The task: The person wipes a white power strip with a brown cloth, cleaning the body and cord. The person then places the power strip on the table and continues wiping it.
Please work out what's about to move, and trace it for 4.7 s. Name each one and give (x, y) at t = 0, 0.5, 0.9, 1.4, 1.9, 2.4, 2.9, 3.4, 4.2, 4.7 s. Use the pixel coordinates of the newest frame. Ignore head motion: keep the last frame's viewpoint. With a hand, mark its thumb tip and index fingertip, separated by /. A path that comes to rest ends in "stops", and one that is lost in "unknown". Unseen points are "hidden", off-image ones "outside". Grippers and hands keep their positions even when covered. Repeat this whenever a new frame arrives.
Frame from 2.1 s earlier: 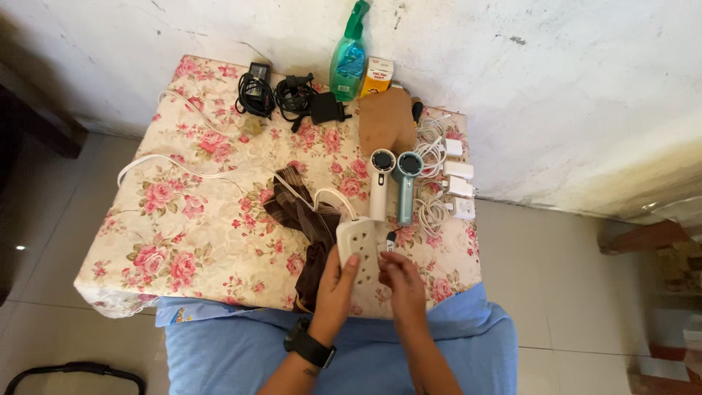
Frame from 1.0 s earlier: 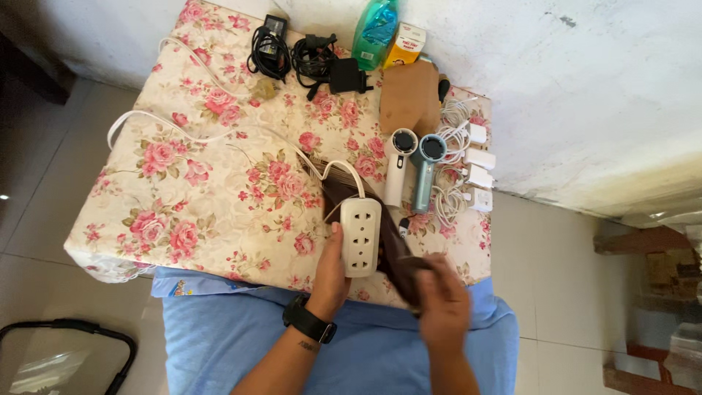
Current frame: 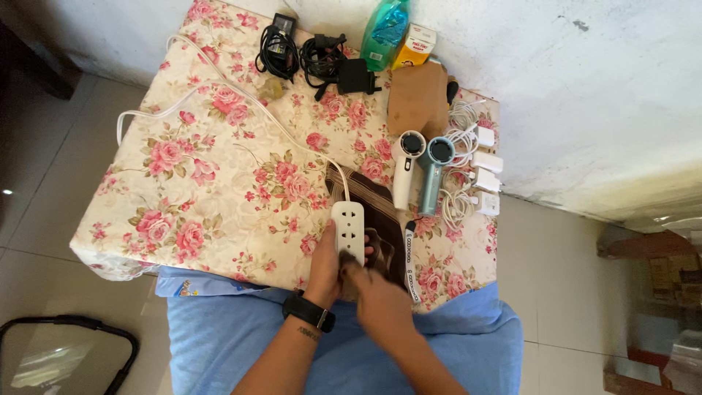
brown plaid cloth: (376, 226) (372, 220) (372, 214) (375, 218) (376, 214) (373, 208) (378, 212) (377, 225) (374, 223) (371, 222)
right hand: (363, 281)/(352, 262) (369, 260)/(354, 242) (367, 240)/(354, 224) (360, 269)/(343, 252) (357, 267)/(348, 246) (372, 232)/(360, 215) (375, 243)/(364, 224) (367, 292)/(353, 274) (362, 265)/(346, 247) (361, 272)/(348, 255)

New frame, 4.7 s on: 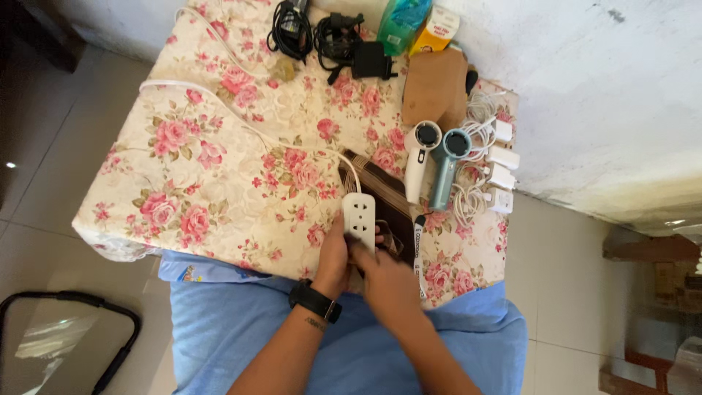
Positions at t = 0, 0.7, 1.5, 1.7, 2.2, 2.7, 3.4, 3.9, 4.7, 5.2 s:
white power strip: (360, 226) (359, 232) (357, 234) (358, 234) (357, 236) (358, 239) (369, 249) (367, 246) (349, 236) (345, 236)
brown plaid cloth: (386, 216) (389, 214) (383, 216) (383, 217) (386, 212) (384, 205) (378, 199) (382, 205) (384, 227) (387, 214)
left hand: (338, 213)/(363, 214) (348, 210)/(367, 213) (346, 214)/(365, 215) (348, 213)/(368, 215) (347, 213)/(367, 215) (346, 214)/(367, 216) (357, 216)/(375, 221) (358, 215)/(376, 221) (331, 208)/(365, 202) (321, 204)/(365, 200)
right hand: (369, 264)/(356, 246) (387, 257)/(373, 239) (374, 259)/(361, 241) (377, 272)/(364, 252) (374, 246)/(362, 227) (377, 228)/(367, 209) (390, 220)/(383, 206) (387, 219)/(374, 204) (368, 293)/(360, 275) (367, 244)/(357, 228)

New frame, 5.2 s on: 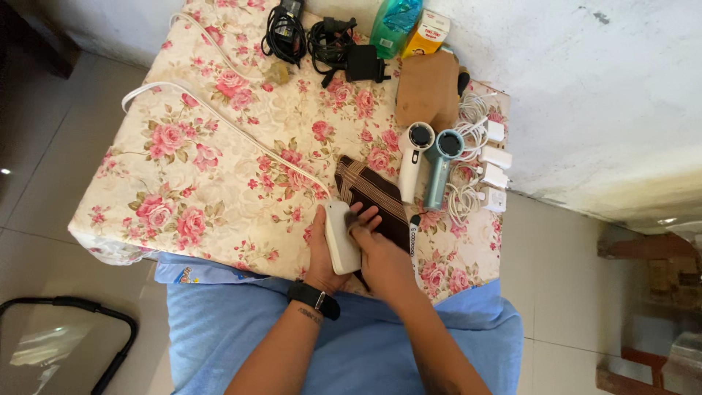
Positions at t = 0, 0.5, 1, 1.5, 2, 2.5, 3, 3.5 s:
white power strip: (342, 237) (344, 237) (346, 233) (351, 227) (357, 221) (359, 227) stops
left hand: (318, 206)/(361, 201) (324, 206)/(357, 200) (324, 202)/(359, 201) (343, 206)/(356, 207) (356, 210)/(345, 200) (342, 204)/(346, 196) (331, 202)/(345, 190) (337, 201)/(356, 188)
right hand: (364, 244)/(354, 228) (365, 240)/(352, 227) (377, 285)/(366, 270) (372, 287)/(364, 273) (381, 289)/(370, 273) (382, 280)/(377, 258) (373, 259)/(366, 242) (378, 271)/(367, 259)

